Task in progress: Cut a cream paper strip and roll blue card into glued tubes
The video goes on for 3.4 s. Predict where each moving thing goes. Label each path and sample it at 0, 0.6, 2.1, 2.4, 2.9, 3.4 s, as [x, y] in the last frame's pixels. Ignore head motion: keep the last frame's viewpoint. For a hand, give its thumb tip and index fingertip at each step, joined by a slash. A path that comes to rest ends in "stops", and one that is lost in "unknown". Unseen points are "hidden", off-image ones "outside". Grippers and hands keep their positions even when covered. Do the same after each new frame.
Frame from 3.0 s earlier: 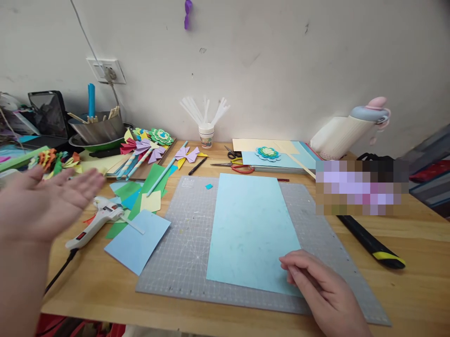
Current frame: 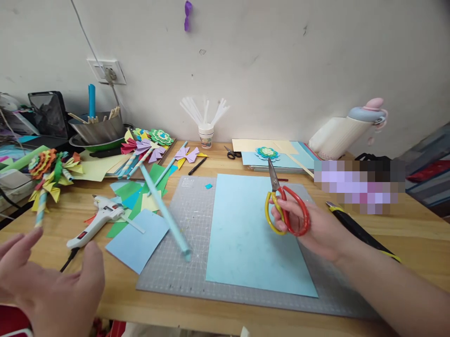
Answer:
red and yellow handled scissors: [283, 200] [282, 210] [347, 248] [338, 250] [328, 257] [338, 252]
rolled light blue paper tube: [165, 211] [233, 173] [209, 239] [195, 252] [192, 256] [197, 249]
left hand: [109, 241]/[47, 219] [217, 185]/[236, 175] [205, 231]/[198, 234] [232, 249]/[225, 238] [246, 248]/[243, 258] [225, 241]/[224, 238]
right hand: [277, 199]/[277, 207] [277, 207]/[275, 213] [338, 236]/[318, 232] [306, 242]/[308, 237] [301, 247]/[304, 250] [315, 236]/[311, 242]

